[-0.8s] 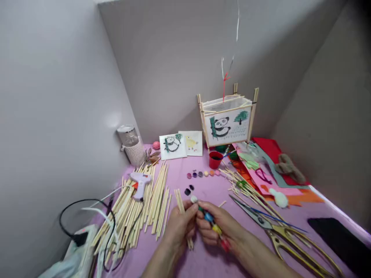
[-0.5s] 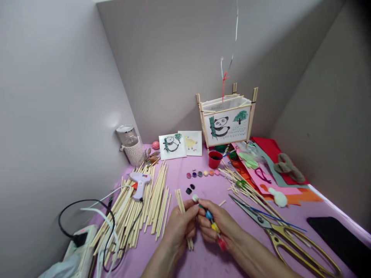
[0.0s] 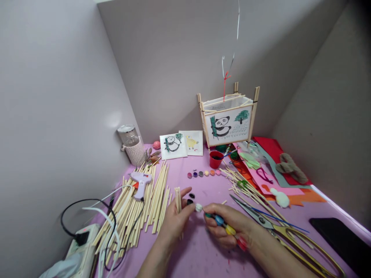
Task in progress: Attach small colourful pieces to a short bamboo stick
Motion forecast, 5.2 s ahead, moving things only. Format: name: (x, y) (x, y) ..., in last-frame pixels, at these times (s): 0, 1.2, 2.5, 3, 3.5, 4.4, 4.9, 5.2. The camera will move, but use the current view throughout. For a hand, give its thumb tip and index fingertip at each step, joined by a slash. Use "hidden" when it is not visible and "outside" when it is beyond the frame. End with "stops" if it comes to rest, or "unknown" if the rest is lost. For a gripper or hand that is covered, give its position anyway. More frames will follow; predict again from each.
strip of small colourful paint pots: (214, 219) (214, 220) (214, 216) (208, 200) (204, 191) (211, 193) (211, 187) (211, 188)
small bunch of short bamboo sticks: (180, 213) (181, 214) (182, 220) (181, 221) (181, 218) (186, 220) stops
left hand: (197, 202)/(192, 190) (195, 198)/(192, 197) (193, 206)/(196, 202) (190, 204)/(197, 202) (188, 198)/(195, 200) (196, 199)/(199, 197) (201, 203)/(201, 196) (201, 205)/(201, 197)
right hand: (204, 209)/(212, 222) (202, 210)/(211, 228) (205, 203)/(209, 211) (195, 212)/(195, 223) (198, 211)/(192, 211) (196, 204)/(199, 217) (197, 203)/(197, 217) (197, 204)/(195, 214)

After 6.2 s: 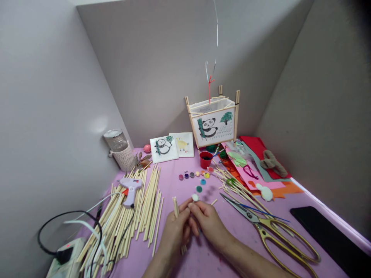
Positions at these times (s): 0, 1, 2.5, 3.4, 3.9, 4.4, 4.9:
strip of small colourful paint pots: (201, 185) (198, 192) (194, 202) (191, 205) (189, 202) (190, 202) (194, 193)
small bunch of short bamboo sticks: (180, 224) (176, 222) (174, 218) (179, 223) (172, 213) stops
right hand: (188, 202)/(189, 215) (191, 198)/(192, 214) (195, 205)/(188, 199) (195, 209)/(187, 206) (195, 205)/(188, 197) (193, 208)/(193, 206) (193, 210)/(191, 207)

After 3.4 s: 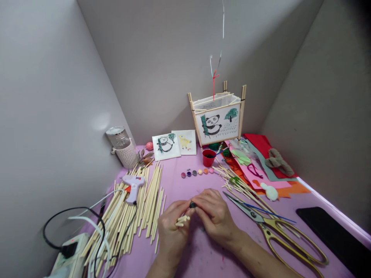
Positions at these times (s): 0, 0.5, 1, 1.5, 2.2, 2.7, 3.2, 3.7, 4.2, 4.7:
strip of small colourful paint pots: (194, 204) (192, 200) (193, 200) (197, 191) (194, 191) (195, 194) (194, 195) (191, 190) (193, 191) (204, 206)
small bunch of short bamboo sticks: (181, 222) (174, 211) (172, 210) (174, 211) (176, 210) (178, 208) (179, 209) (177, 209) stops
left hand: (192, 210)/(196, 202) (192, 204)/(190, 199) (190, 203)/(189, 198) (191, 203)/(192, 198) (190, 205)/(192, 202) (185, 209)/(190, 209) (182, 209)/(189, 206) (189, 208)/(192, 199) (189, 206)/(194, 198) (192, 208)/(197, 204)
right hand: (197, 207)/(190, 204) (197, 204)/(190, 196) (196, 206)/(195, 205) (196, 208)/(194, 206) (196, 208)/(194, 207) (193, 215)/(191, 215) (193, 217)/(188, 215) (194, 209)/(191, 204) (193, 208)/(192, 206) (193, 214)/(197, 206)

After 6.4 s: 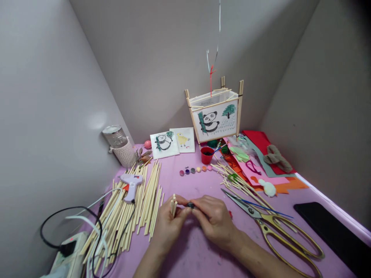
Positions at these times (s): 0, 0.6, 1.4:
left hand: (190, 206)/(189, 207) (190, 205)/(189, 198) (189, 207)/(190, 203)

